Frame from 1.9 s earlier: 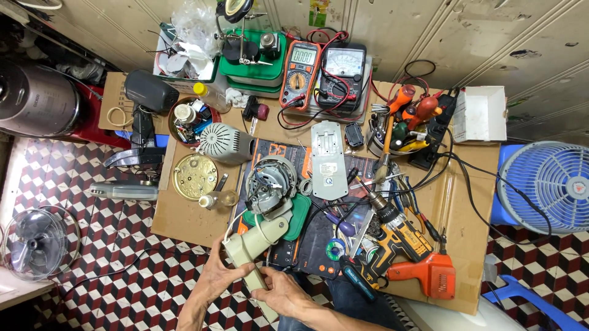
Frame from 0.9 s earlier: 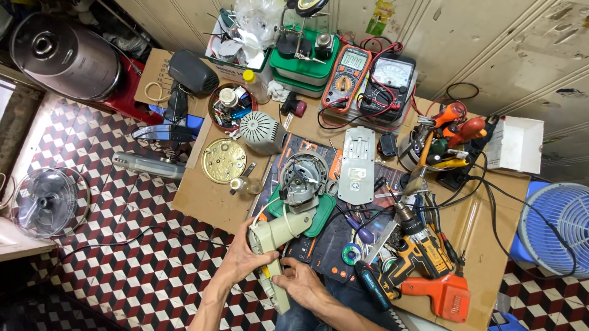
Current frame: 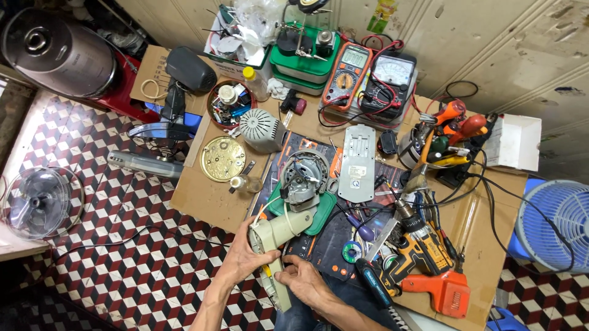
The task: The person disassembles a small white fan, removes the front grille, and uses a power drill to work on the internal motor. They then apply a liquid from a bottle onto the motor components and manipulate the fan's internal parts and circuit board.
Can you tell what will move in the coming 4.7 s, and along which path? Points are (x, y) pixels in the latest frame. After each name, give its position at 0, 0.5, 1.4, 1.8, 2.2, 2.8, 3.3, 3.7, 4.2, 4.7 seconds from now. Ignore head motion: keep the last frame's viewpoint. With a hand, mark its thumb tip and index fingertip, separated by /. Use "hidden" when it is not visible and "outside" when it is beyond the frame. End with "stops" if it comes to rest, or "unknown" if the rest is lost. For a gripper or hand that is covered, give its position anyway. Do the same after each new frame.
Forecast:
right hand: (277, 275)/(281, 261) (277, 274)/(283, 261) (275, 282)/(282, 260) (275, 280)/(284, 261) (276, 280)/(286, 259) (274, 281)/(285, 260) (276, 281)/(284, 258) (276, 281)/(286, 258) (280, 284)/(288, 258) (259, 200)/(262, 175)

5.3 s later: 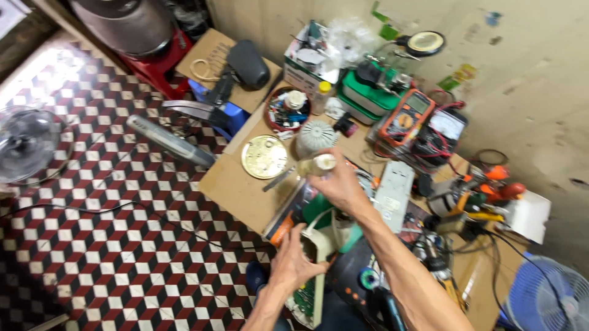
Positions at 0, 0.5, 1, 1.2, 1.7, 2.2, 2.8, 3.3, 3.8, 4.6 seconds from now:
clear oil bottle with white cap: (318, 167) (408, 246) (407, 246) (407, 245) (407, 241) stops
right hand: (311, 180)/(320, 159) (413, 240)/(401, 237) (403, 239)/(400, 248) (404, 232)/(401, 248) (405, 222)/(399, 240) stops

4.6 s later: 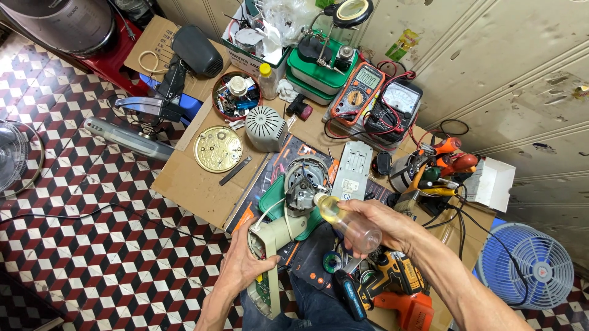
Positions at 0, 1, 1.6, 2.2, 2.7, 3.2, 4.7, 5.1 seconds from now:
beige fan body with exposed motor and circuit board: (277, 234) (279, 225) (280, 224) (288, 224) (286, 232) stops
clear oil bottle with white cap: (349, 222) (382, 170) (326, 130) (333, 134) stops
left hand: (278, 262)/(252, 216) (276, 254)/(248, 211) (279, 253)/(252, 208) (286, 250)/(263, 208) (280, 256)/(264, 209) stops
right hand: (343, 202)/(338, 221) (372, 177)/(385, 158) (323, 135)/(333, 116) (373, 243)/(378, 231) outside/(331, 318) (273, 291)/(281, 273) (263, 285)/(281, 260) (264, 287)/(278, 256)

